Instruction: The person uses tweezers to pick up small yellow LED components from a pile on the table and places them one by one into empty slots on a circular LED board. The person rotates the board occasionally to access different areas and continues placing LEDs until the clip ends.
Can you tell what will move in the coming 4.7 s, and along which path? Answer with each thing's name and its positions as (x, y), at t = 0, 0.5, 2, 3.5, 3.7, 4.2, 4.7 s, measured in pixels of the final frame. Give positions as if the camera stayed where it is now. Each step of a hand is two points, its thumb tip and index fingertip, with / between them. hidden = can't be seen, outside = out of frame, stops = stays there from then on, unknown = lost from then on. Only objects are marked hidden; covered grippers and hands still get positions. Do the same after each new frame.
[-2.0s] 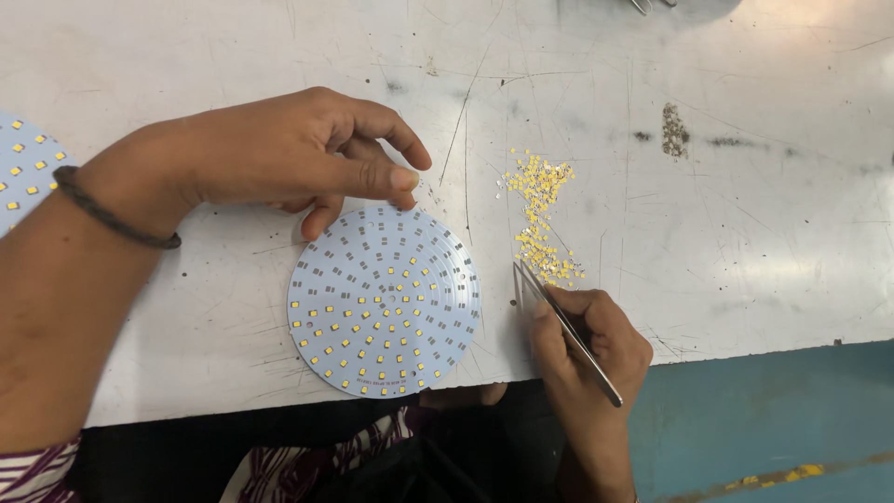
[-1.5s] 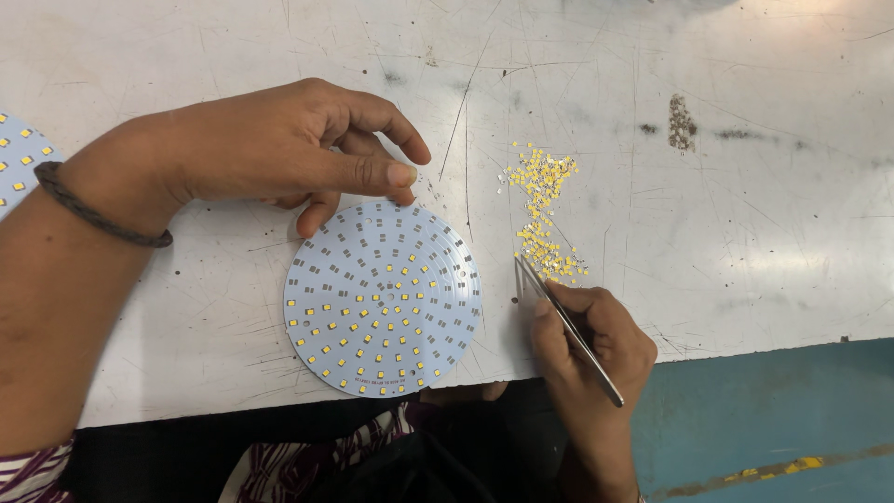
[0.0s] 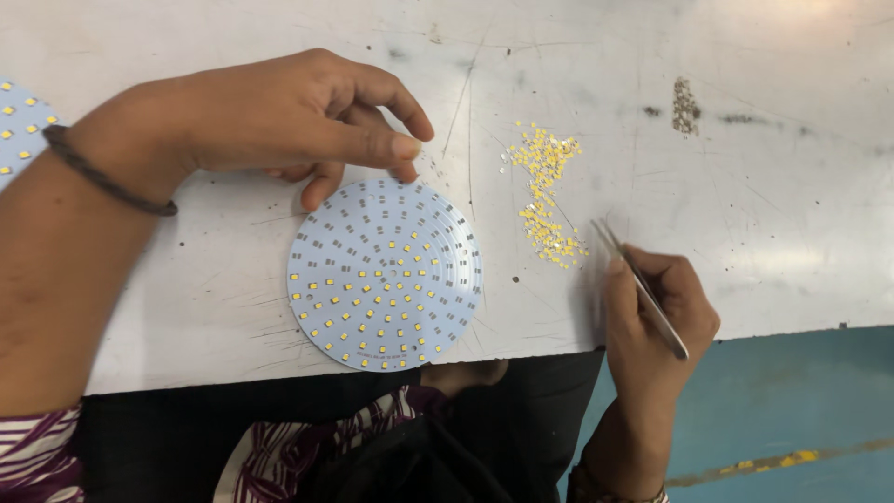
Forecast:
metal tweezers: (641, 289) (590, 341) (577, 326) (512, 385) (565, 349) (554, 349) (557, 350)
right hand: (611, 267)/(613, 261) (565, 311)/(571, 302) (543, 307)/(554, 289) (484, 354)/(501, 346) (532, 325)/(545, 319) stops

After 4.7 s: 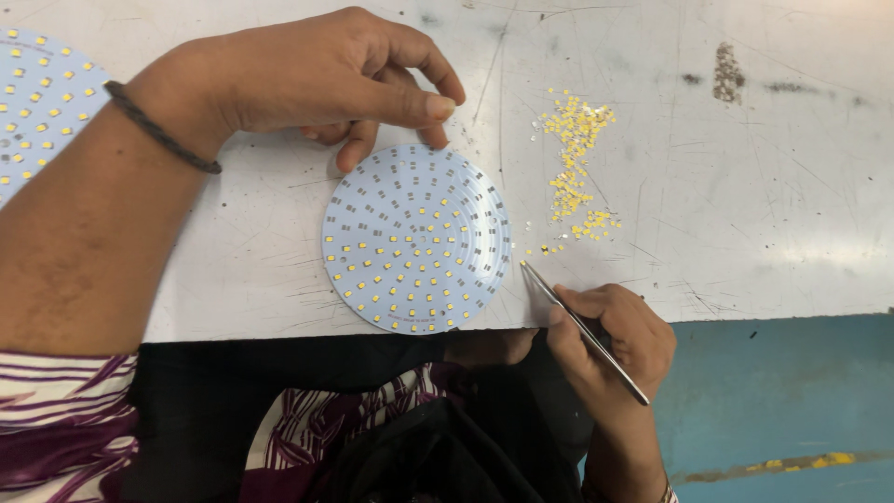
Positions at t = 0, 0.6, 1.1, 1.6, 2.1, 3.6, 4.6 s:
metal tweezers: (585, 333) (530, 349) (593, 324) (588, 326) (587, 327) (575, 354) (593, 346)
right hand: (555, 305)/(569, 303) (496, 322)/(512, 316) (561, 297)/(578, 290) (559, 300)/(575, 297) (557, 302)/(575, 292) (543, 323)/(560, 317) (556, 317)/(569, 308)

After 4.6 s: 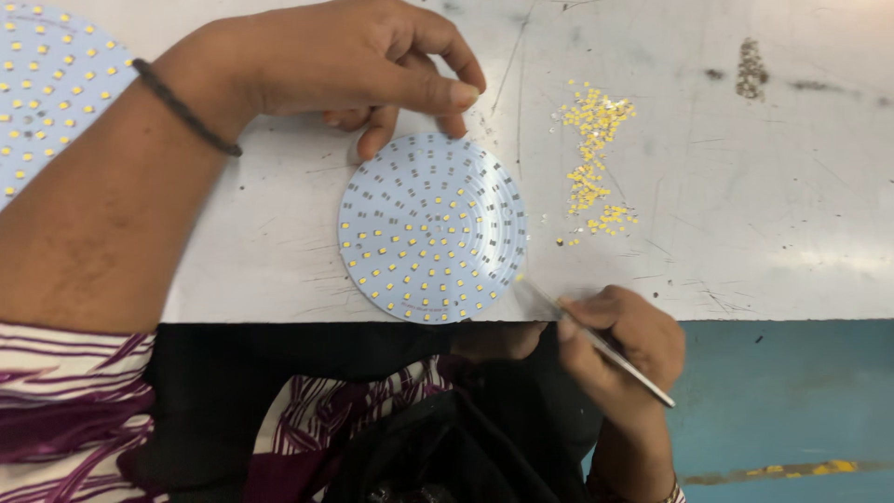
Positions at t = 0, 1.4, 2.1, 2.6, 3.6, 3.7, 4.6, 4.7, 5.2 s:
metal tweezers: (598, 342) (619, 316) (611, 315) (610, 318) (646, 319) (641, 317) (587, 314) (578, 307) (634, 305)
right hand: (562, 312)/(575, 304) (585, 290)/(594, 279) (577, 293)/(590, 285) (573, 296)/(586, 286) (614, 292)/(624, 283) (608, 292)/(620, 286) (548, 305)/(556, 287) (539, 301)/(547, 283) (593, 291)/(598, 275)

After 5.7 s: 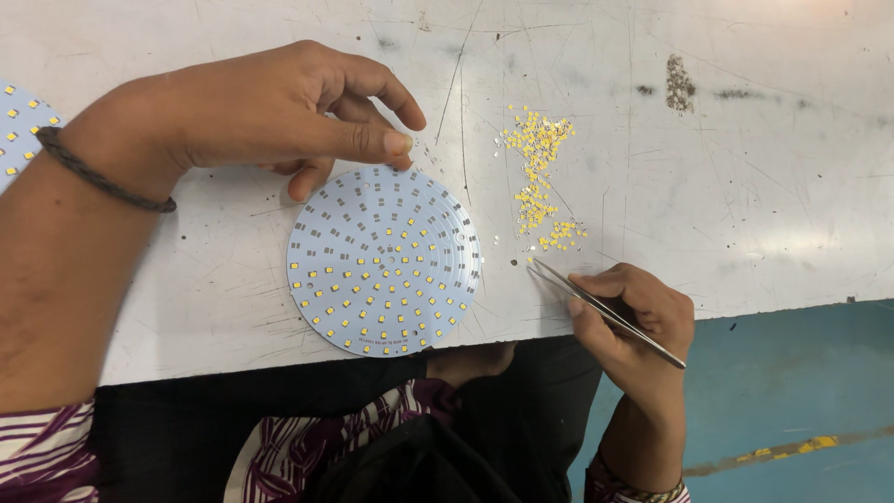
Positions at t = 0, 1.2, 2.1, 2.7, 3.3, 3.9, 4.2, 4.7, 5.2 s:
metal tweezers: (608, 314) (540, 324) (657, 278) (600, 307) (583, 301) (591, 298) (584, 295) (540, 287) (595, 287)
round pale blue LED board: (383, 261) (380, 270) (381, 276) (377, 282) stops
left hand: (402, 153)/(412, 124) (403, 164)/(412, 143) (408, 174)/(422, 143) (409, 179)/(424, 154) (413, 182)/(426, 155) (411, 176)/(425, 153) (413, 179)/(428, 155) (408, 178)/(418, 162) (409, 178)/(422, 158)
right hand: (574, 296)/(583, 287) (504, 319)/(509, 300) (620, 255)/(617, 244) (566, 286)/(575, 278) (550, 284)/(560, 272) (557, 279)/(565, 267) (553, 278)/(560, 266) (506, 297)/(504, 278) (551, 284)/(551, 269)

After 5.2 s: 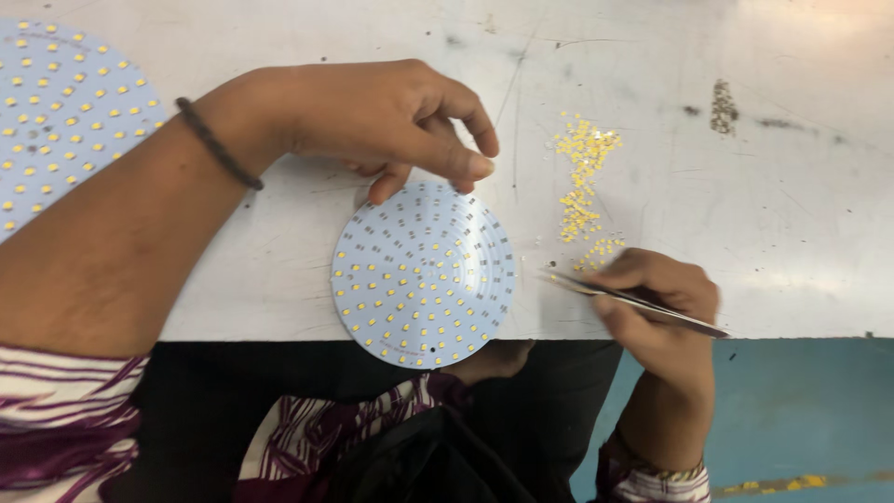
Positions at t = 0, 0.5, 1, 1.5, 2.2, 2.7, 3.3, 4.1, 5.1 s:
metal tweezers: (633, 303) (643, 324) (636, 326) (627, 337) (571, 365) (654, 337) (642, 340) (649, 336) (576, 369)
right hand: (588, 296)/(590, 280) (605, 309)/(614, 301) (594, 317)/(609, 304) (581, 324)/(594, 312) (545, 343)/(560, 333) (622, 317)/(635, 312) (608, 322)/(621, 309) (614, 315)/(625, 309) (540, 351)/(553, 340)

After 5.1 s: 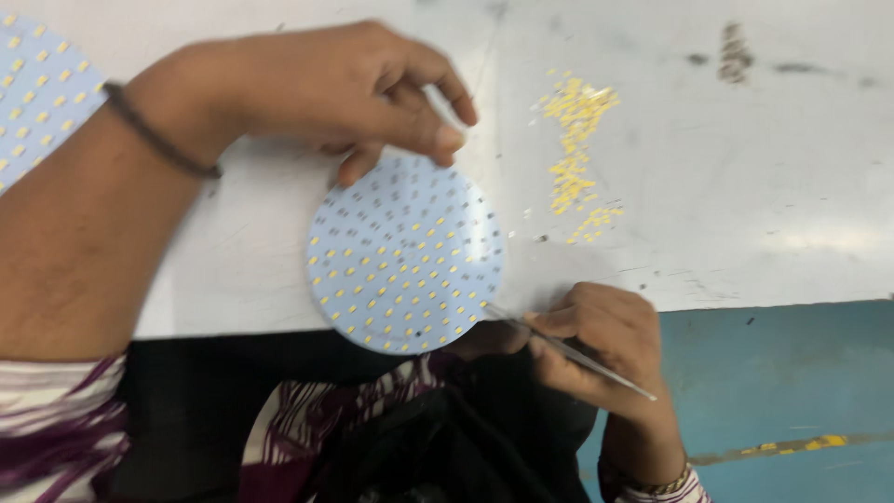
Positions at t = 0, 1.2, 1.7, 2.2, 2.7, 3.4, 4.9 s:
metal tweezers: (570, 352) (555, 326) (617, 317) (648, 294) (648, 299) (642, 296) (621, 259)
left hand: (451, 154)/(467, 121) (456, 152)/(464, 126) (454, 148)/(466, 120) (462, 163)/(470, 137) (460, 162)/(468, 138) (460, 164)/(471, 134) (388, 25)/(397, 16)
right hand: (532, 336)/(545, 323) (512, 317)/(529, 299) (569, 299)/(576, 283) (615, 277)/(624, 262) (611, 283)/(622, 272) (596, 281)/(602, 265) (580, 234)/(582, 225)

